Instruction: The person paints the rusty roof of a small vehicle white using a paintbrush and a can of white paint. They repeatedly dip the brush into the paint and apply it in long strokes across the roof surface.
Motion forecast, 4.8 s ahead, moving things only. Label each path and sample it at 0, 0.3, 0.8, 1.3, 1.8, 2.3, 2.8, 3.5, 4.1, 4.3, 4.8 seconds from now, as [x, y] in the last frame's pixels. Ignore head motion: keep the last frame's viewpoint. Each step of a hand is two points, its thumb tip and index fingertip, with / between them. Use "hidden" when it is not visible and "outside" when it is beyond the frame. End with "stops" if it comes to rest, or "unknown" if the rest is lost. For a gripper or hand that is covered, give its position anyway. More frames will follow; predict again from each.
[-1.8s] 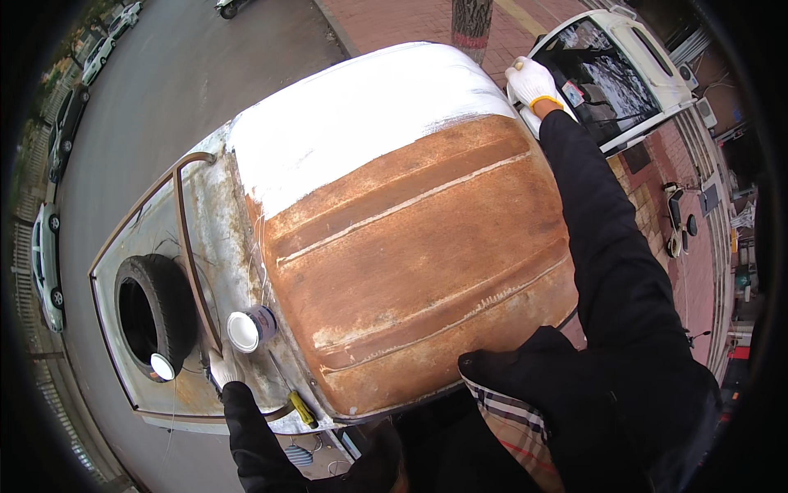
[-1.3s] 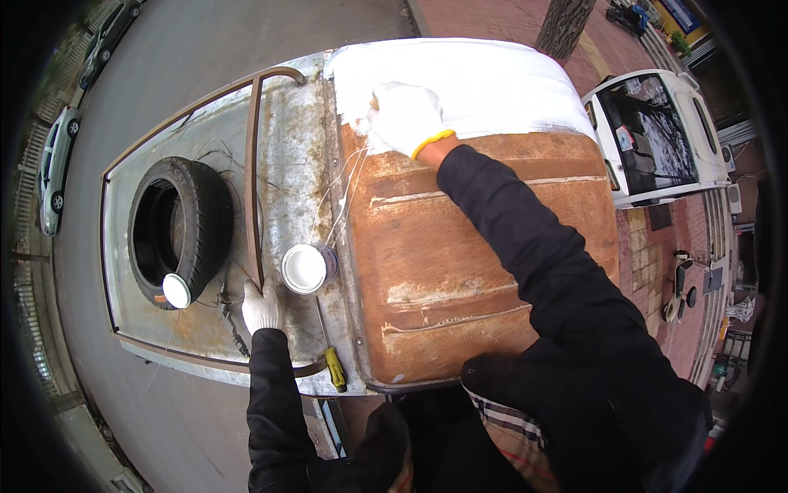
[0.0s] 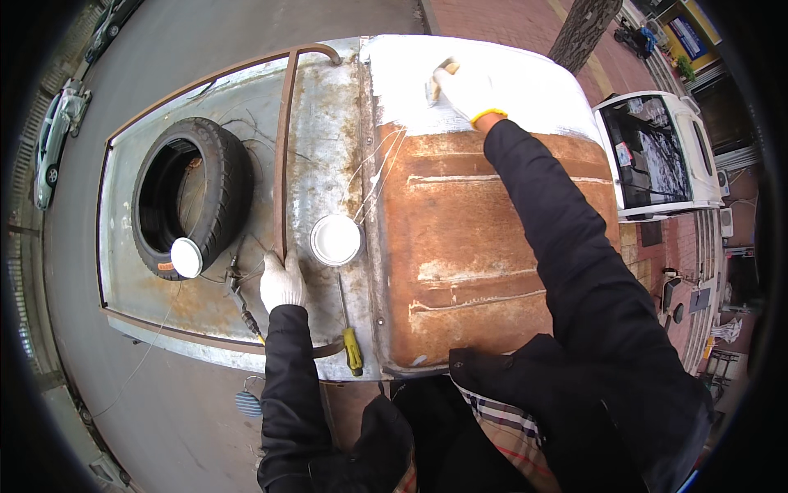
wooden-handled paintbrush: [438, 84] [443, 80] [562, 126] [538, 112] [595, 140] [608, 137] [615, 152] [616, 142] [614, 132] [596, 108] [593, 120]
left hand: [290, 251]/[282, 262] [289, 252]/[278, 263] [277, 251]/[263, 255] [268, 247]/[255, 253] [251, 250]/[235, 247] [235, 268]/[216, 277] [237, 276]/[206, 277] [238, 280]/[208, 281] [242, 281]/[213, 280] [240, 283]/[211, 281] [232, 282]/[205, 278]
right hand: [442, 74]/[442, 83] [448, 78]/[441, 95] [570, 115]/[567, 116] [536, 111]/[537, 112] [609, 134]/[601, 134] [608, 137]/[606, 136] [630, 144]/[625, 145] [627, 136]/[625, 138] [628, 127]/[624, 128] [598, 111]/[595, 109] [609, 114]/[601, 117]

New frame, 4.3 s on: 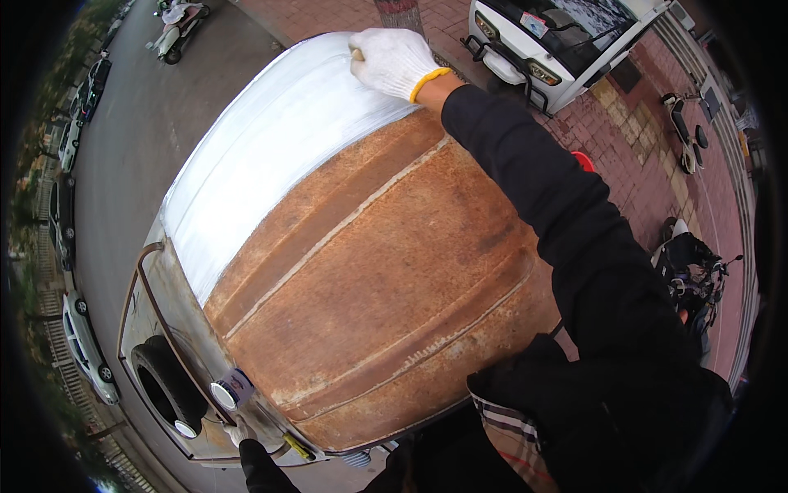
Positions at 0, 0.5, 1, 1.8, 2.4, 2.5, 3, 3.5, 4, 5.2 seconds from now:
wooden-handled paintbrush: [357, 55] [374, 69] [300, 108] [474, 52] [284, 146] [406, 79] [426, 42] [313, 113] [179, 294] [170, 270]
left hand: [235, 414]/[222, 420] [233, 414]/[219, 419] [236, 414]/[222, 420] [235, 413]/[223, 419] [235, 413]/[220, 418] [234, 412]/[220, 418] [236, 415]/[222, 421] [233, 399]/[240, 409] stops
right hand: [358, 57]/[361, 54] [386, 38]/[388, 49] [299, 108]/[311, 104] [472, 33]/[475, 35] [275, 129]/[284, 131] [411, 55]/[412, 64] [445, 19]/[444, 24] [317, 73]/[320, 86] [170, 289]/[182, 283] [163, 257]/[169, 250]

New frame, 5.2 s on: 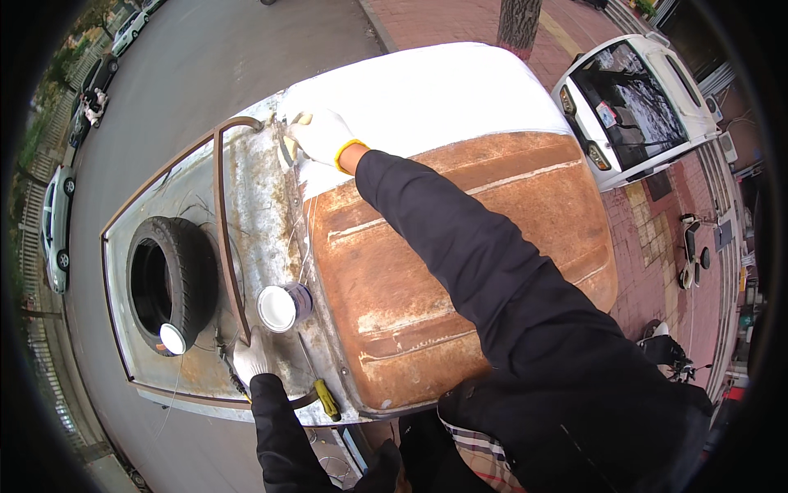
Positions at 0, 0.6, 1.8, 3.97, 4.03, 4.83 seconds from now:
wooden-handled paintbrush: [291, 143] [556, 88] [545, 103] [471, 189] [444, 200] [278, 299]
left hand: [256, 326]/[254, 342] [244, 330]/[241, 341] [245, 328]/[240, 341] [263, 321]/[262, 331] [264, 321]/[263, 332] [267, 321]/[268, 328]
right hand: [296, 125]/[302, 124] [570, 78]/[566, 81] [563, 93]/[558, 97] [536, 184]/[517, 171] [496, 187]/[482, 175] [271, 302]/[279, 289]

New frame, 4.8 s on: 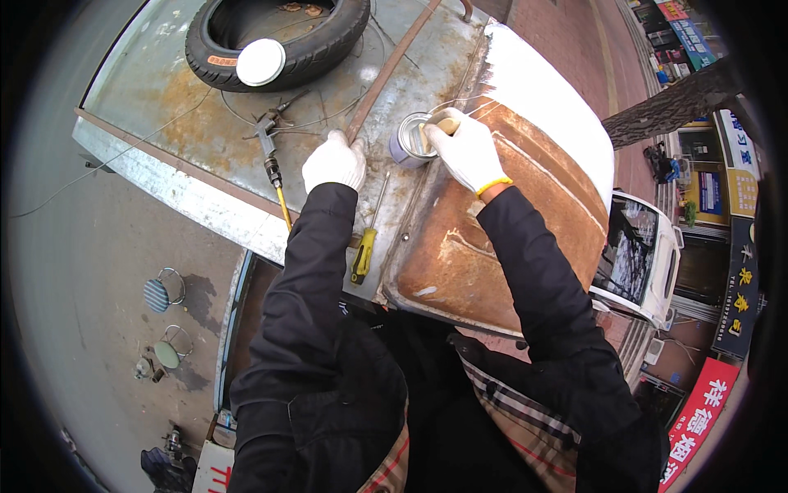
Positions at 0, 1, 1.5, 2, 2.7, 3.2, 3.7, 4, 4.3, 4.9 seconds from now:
wooden-handled paintbrush: [431, 132] [465, 142] [463, 134] [480, 134] [470, 135] [538, 76] [505, 27] [492, 57] [495, 69] [490, 69]
right hand: [430, 128]/[435, 126] [487, 137]/[481, 138] [494, 133]/[486, 134] [507, 134]/[500, 132] [500, 134]/[491, 134] [563, 75]/[554, 76] [516, 20]/[515, 25] [501, 49]/[502, 55] [507, 56]/[505, 63] [495, 62]/[495, 68]

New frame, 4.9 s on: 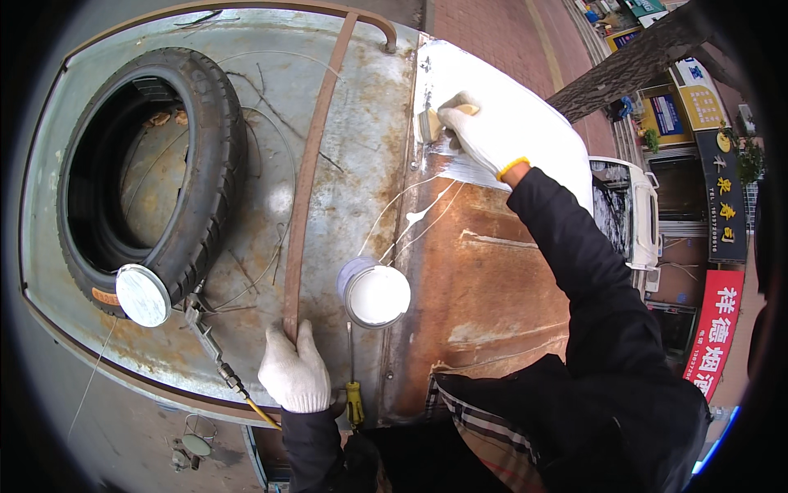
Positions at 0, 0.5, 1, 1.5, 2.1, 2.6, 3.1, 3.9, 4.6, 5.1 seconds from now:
wooden-handled paintbrush: [437, 121] [444, 69] [442, 106] [435, 30] [437, 152] [418, 189] [436, 135] [437, 328] [415, 175] [467, 165]
right hand: [443, 112]/[443, 115] [451, 51]/[449, 60] [448, 90]/[451, 100] [432, 33]/[431, 30] [444, 142]/[445, 136] [430, 178]/[435, 170] [427, 112]/[441, 119] [445, 331]/[454, 321] [414, 180]/[421, 172] [497, 158]/[484, 150]

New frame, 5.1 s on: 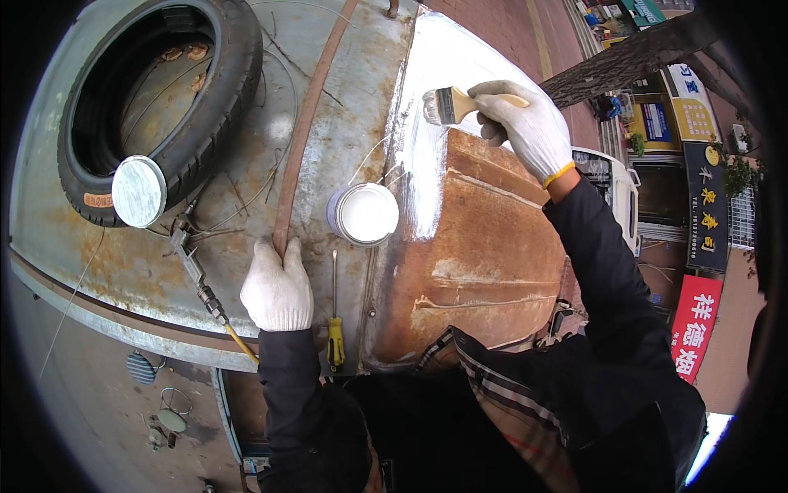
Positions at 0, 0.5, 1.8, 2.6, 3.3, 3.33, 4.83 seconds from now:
wooden-handled paintbrush: [456, 105] [417, 198] [431, 89] [422, 101] [420, 122] [426, 125] [416, 224]
right hand: [483, 98]/[472, 95] [414, 199]/[417, 194] [434, 87]/[431, 90] [422, 81]/[427, 85] [420, 109]/[423, 113] [418, 121]/[421, 124] [430, 261]/[433, 254]

